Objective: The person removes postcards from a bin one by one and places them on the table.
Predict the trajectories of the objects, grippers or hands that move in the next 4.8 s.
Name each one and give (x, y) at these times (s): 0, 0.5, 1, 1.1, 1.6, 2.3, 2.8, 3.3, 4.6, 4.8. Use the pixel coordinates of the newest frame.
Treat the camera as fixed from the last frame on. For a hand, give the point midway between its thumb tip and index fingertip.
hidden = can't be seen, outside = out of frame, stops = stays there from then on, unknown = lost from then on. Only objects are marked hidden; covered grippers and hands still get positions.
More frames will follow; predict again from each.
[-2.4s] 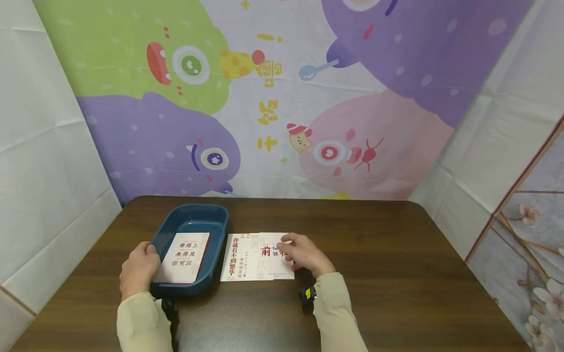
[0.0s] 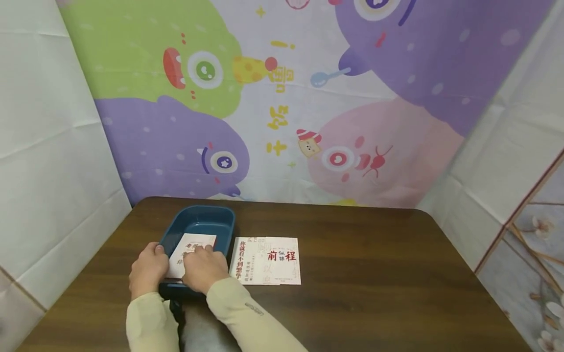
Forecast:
postcard reading 考得上 来得及 你可以: (187, 251) (193, 246) (194, 244) (191, 250) (199, 244) (301, 228) (295, 248) (294, 257) stops
right hand: (189, 265) (188, 255) (194, 253) (199, 250) (217, 230) (314, 218) (306, 236) (304, 243) stops

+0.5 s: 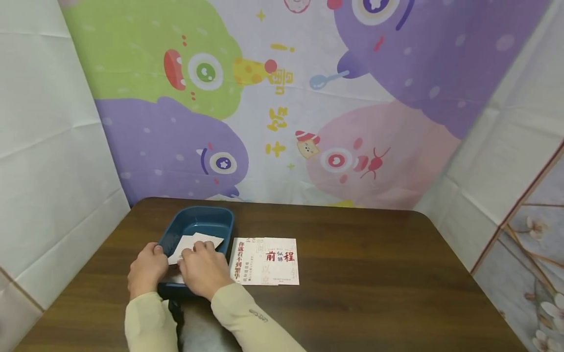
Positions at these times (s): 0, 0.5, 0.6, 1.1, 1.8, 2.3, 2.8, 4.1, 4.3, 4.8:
postcard reading 考得上 来得及 你可以: (192, 245) (194, 243) (190, 249) (199, 242) (300, 228) (293, 248) (292, 257) stops
right hand: (187, 255) (193, 253) (198, 250) (216, 230) (312, 219) (304, 236) (303, 244) stops

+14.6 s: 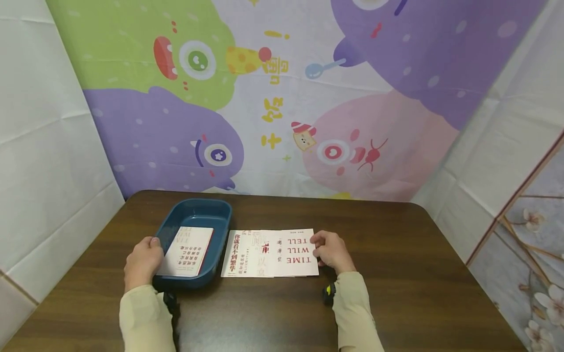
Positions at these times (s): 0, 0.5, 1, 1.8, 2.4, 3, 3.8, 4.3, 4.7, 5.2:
postcard with four lines of small red Chinese text: (188, 251) (188, 251) (188, 251) (188, 251) (188, 251) (188, 251) (188, 251) (183, 245) (185, 243) (186, 238)
right hand: (309, 244) (308, 245) (308, 244) (307, 240) (305, 239) (305, 238) (202, 245) (183, 258) (184, 259) (179, 248)

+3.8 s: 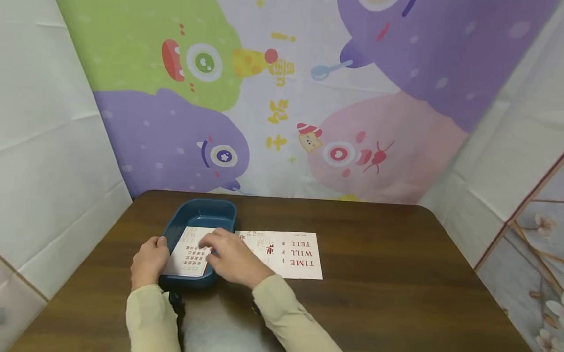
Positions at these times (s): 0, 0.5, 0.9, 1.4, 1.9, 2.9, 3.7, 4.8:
postcard with four lines of small red Chinese text: (190, 251) (189, 245) (191, 242) (192, 238) (187, 244) (185, 239) (278, 222) (322, 229)
right hand: (207, 245) (189, 258) (190, 259) (185, 248) (195, 236) (195, 231) (297, 213) (334, 219)

